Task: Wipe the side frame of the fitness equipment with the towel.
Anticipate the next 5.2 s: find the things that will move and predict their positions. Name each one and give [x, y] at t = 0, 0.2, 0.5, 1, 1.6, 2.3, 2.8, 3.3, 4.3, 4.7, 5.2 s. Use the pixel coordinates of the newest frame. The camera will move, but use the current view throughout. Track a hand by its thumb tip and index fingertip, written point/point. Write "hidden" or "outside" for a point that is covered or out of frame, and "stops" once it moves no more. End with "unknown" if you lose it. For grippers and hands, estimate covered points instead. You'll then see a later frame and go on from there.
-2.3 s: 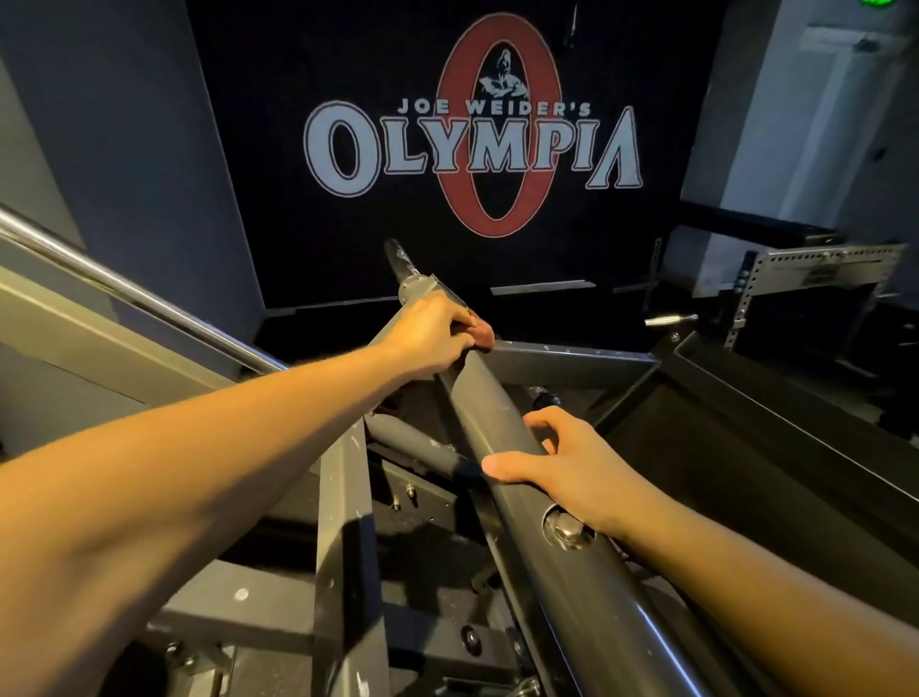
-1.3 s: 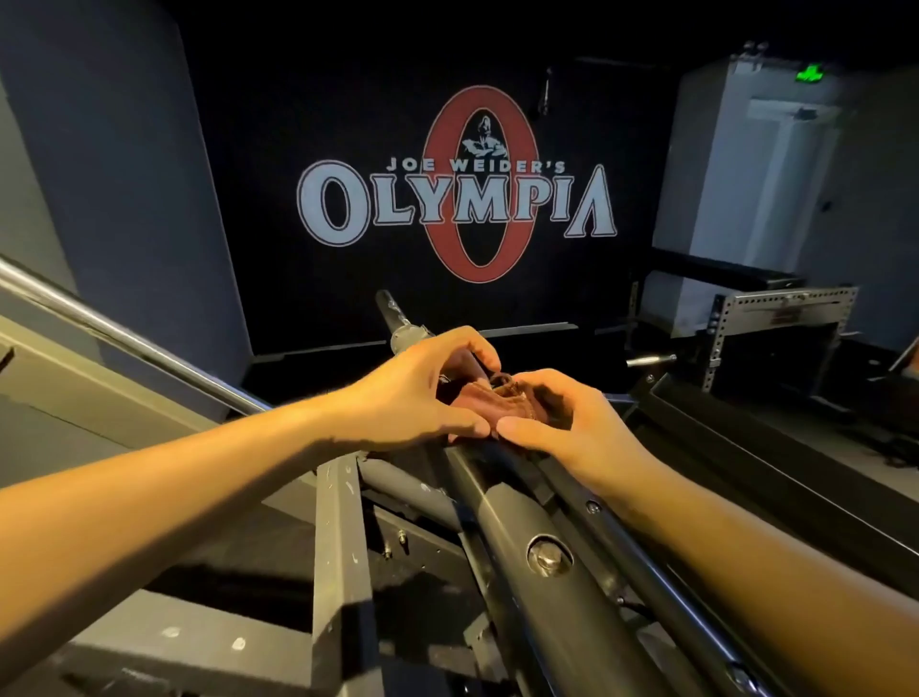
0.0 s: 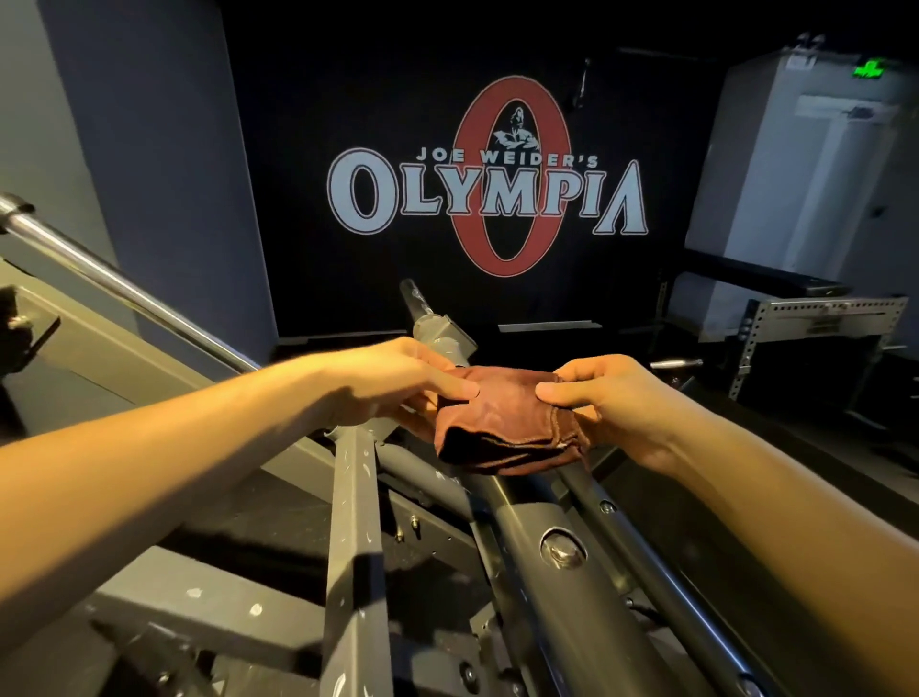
reddish-brown towel: [505, 418] [500, 432] [497, 413] [490, 410] [501, 381] [508, 452] [516, 440] [477, 493] [483, 411] [472, 423] [457, 379]
left hand: [477, 389]/[468, 408] [476, 404]/[464, 413] [493, 385]/[464, 384] [492, 350]/[483, 380] [498, 367]/[491, 368] [501, 484]/[513, 439] [507, 458]/[529, 431] [494, 507]/[487, 482] [479, 418]/[495, 391] [474, 436]/[478, 401] [458, 384]/[460, 367]
right hand: [537, 393]/[535, 399] [533, 407]/[534, 412] [519, 388]/[533, 381] [510, 397]/[477, 368] [495, 405]/[500, 407] [521, 490]/[523, 460] [527, 505]/[526, 471] [525, 504]/[527, 455] [502, 439]/[506, 413] [511, 412]/[499, 437] [487, 395]/[483, 397]

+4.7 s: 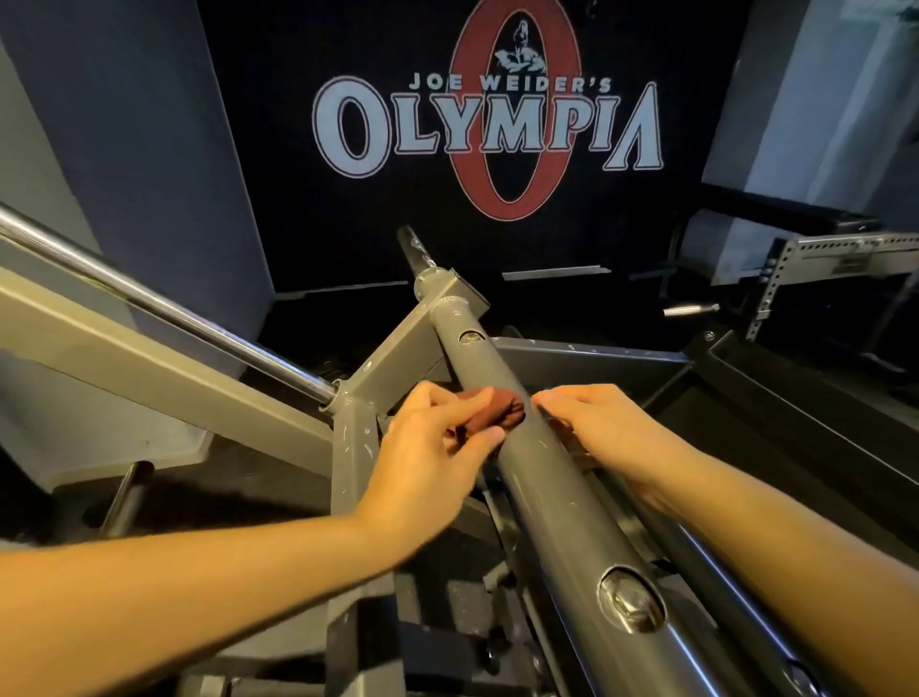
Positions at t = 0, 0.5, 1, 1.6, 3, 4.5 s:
reddish-brown towel: [492, 411] [470, 350] [476, 333] [456, 306] [480, 317] [475, 342]
left hand: [495, 427]/[499, 383] [472, 357]/[473, 335] [466, 331]/[484, 325] [459, 316]/[459, 305] [474, 317]/[475, 319] [477, 331]/[490, 332]
right hand: [540, 393]/[525, 423] [509, 372]/[503, 372] [495, 368]/[502, 399] [497, 368]/[501, 383] [498, 371]/[504, 376] [495, 365]/[501, 343]

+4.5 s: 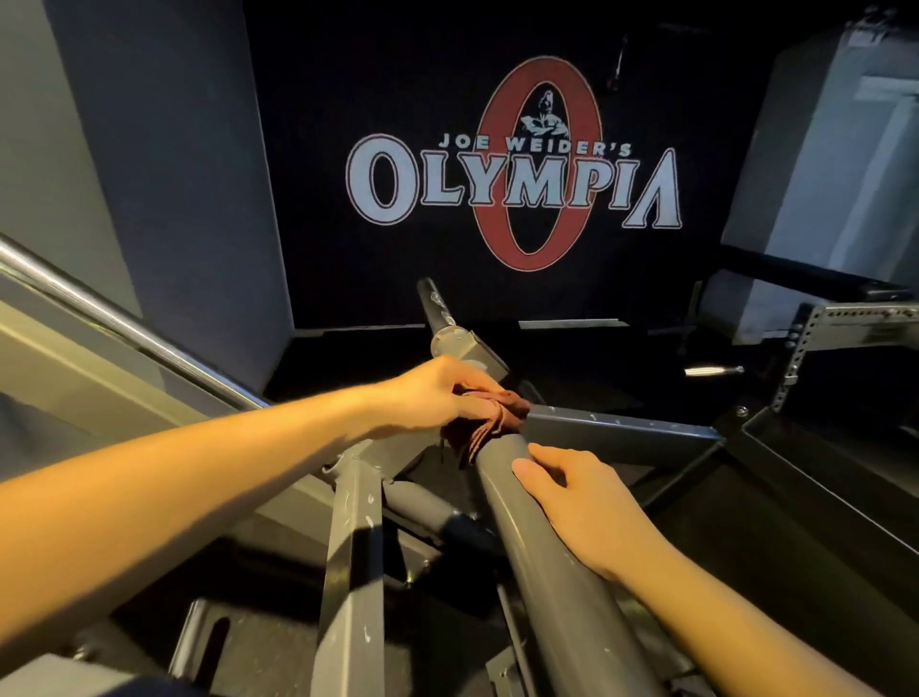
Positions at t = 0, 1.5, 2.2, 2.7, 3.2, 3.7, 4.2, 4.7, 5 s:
reddish-brown towel: [492, 417] [519, 393] [480, 457] [482, 421] [489, 393] [499, 439] [502, 451] [551, 537] [593, 627]
left hand: [496, 406]/[509, 406] [515, 386]/[528, 383] [486, 453]/[488, 441] [486, 416]/[491, 401] [491, 393]/[502, 373] [502, 427]/[522, 416] [511, 456]/[516, 418] [555, 545]/[567, 494] [602, 641]/[614, 574]
right hand: [515, 448]/[521, 420] [517, 451]/[526, 422] [517, 454]/[525, 428] [521, 453]/[522, 435] [554, 455]/[537, 465] [520, 413]/[512, 401] [518, 436]/[526, 444] [574, 521]/[584, 534] [625, 608]/[630, 620]

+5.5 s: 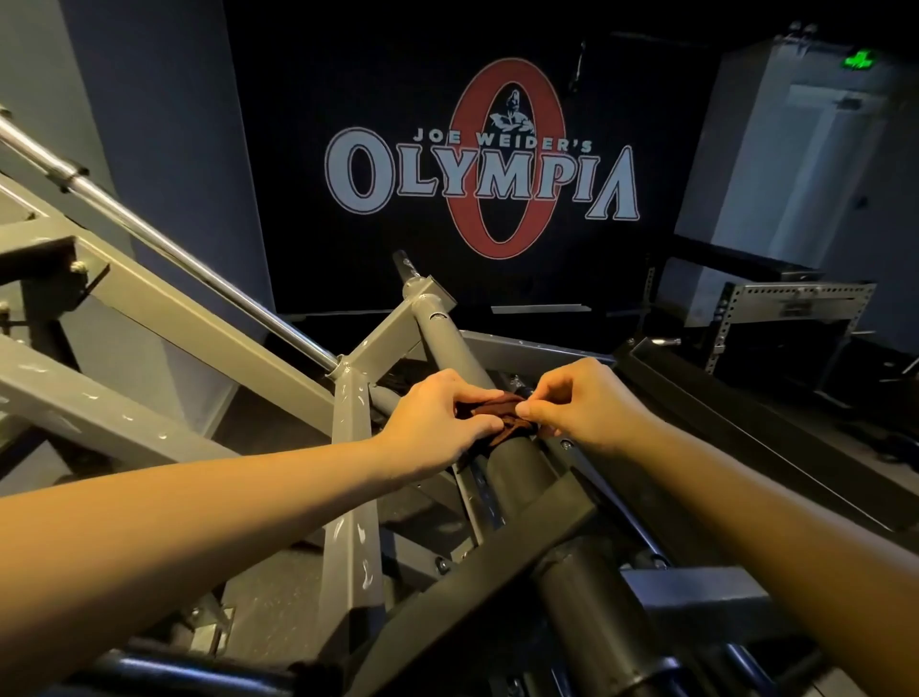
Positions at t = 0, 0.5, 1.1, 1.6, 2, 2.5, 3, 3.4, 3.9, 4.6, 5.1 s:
reddish-brown towel: [498, 417] [518, 476] [402, 322] [358, 324] [327, 352] [324, 338] [317, 364] [333, 405] [341, 384] stops
left hand: [501, 411]/[508, 389] [515, 479]/[533, 457] [379, 306]/[398, 297] [352, 309]/[348, 324] [327, 311]/[326, 332] [312, 315]/[317, 325] [316, 371]/[312, 369] [335, 413]/[342, 396] [340, 384]/[343, 375] [343, 387]/[345, 384] [344, 381]/[345, 376]
right hand: [516, 407]/[522, 415] [549, 453]/[571, 456] [430, 316]/[415, 306] [377, 310]/[374, 310] [338, 332]/[330, 316] [324, 352]/[329, 357] [354, 405]/[363, 399] [353, 420]/[363, 418] stops

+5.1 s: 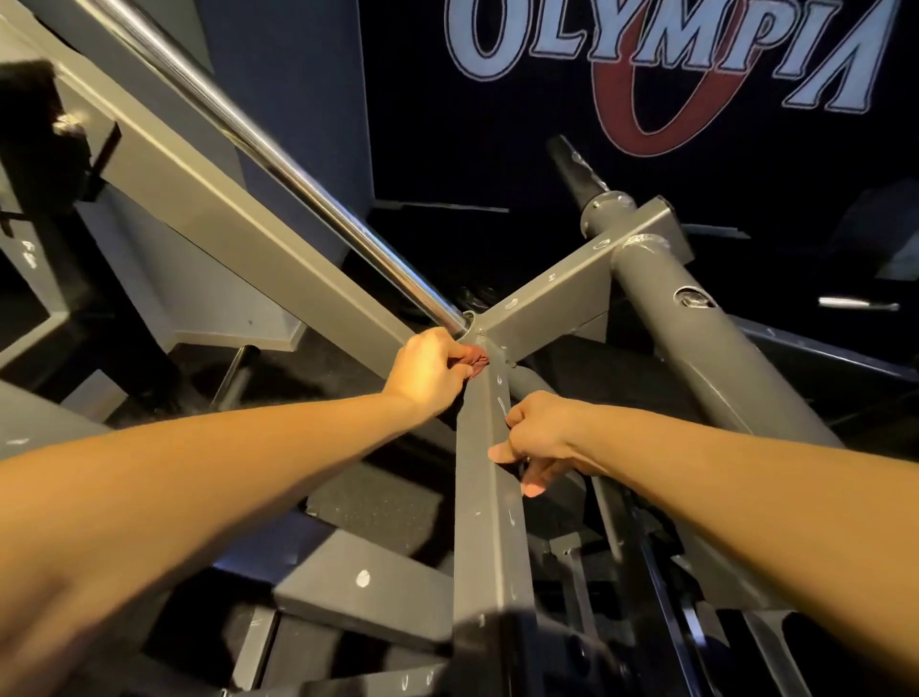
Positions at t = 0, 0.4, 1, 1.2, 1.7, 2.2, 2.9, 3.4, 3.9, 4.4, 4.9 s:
reddish-brown towel: [471, 361] [471, 442] [467, 467] [475, 520] [467, 631] [463, 652] [452, 653] [456, 665] outside outside outside
left hand: [472, 365]/[473, 353] [470, 442]/[477, 446] [468, 472]/[476, 466] [468, 536]/[483, 523] [448, 655]/[477, 630] [457, 658]/[482, 624] outside/[478, 635] outside/[474, 586] outside outside outside
right hand: [491, 454]/[499, 431] [491, 454]/[500, 438] [493, 466]/[501, 451] [491, 555]/[515, 514] [503, 643]/[507, 529] [506, 633]/[502, 544] [507, 632]/[494, 540] [507, 622]/[491, 530] [505, 619]/[493, 520] [505, 622]/[500, 505] [507, 617]/[497, 524]

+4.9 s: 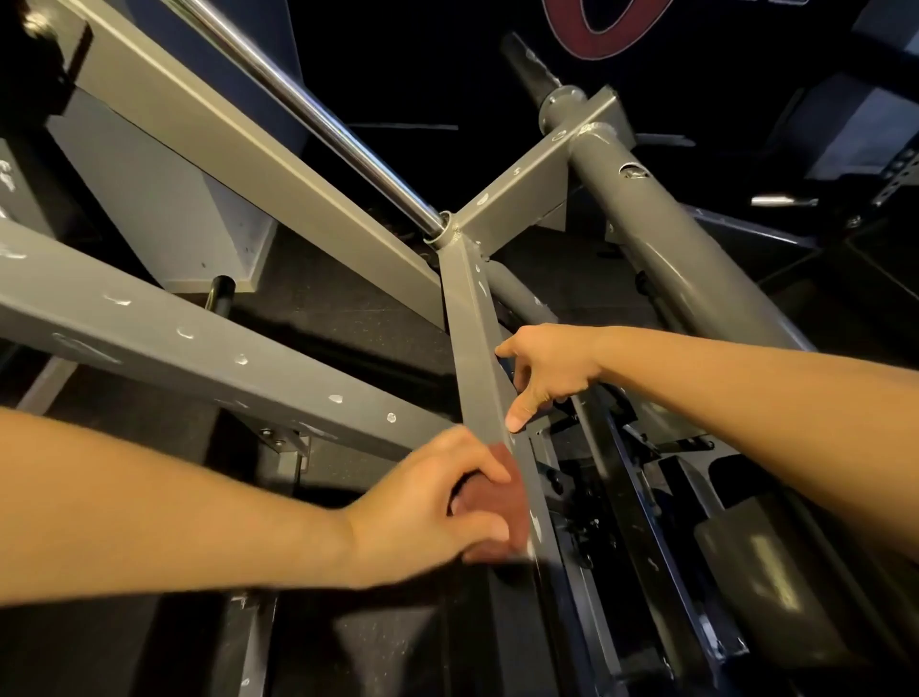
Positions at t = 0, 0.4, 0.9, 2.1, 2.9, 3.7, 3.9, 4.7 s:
reddish-brown towel: [495, 503] [479, 509] [470, 336] [508, 371] [470, 285] [442, 300] [451, 279] [484, 251]
left hand: [510, 521]/[510, 472] [493, 547]/[497, 498] [476, 323]/[468, 306] [488, 408]/[463, 318] [487, 415]/[452, 397] [490, 415]/[443, 358] [490, 418]/[442, 367] [485, 403]/[462, 311]
right hand: [507, 422]/[491, 372] [507, 420]/[488, 372] [514, 306]/[511, 326] [518, 390]/[521, 381] [472, 322]/[473, 330] [438, 306]/[433, 299] [451, 280]/[454, 274] [474, 260]/[477, 263]

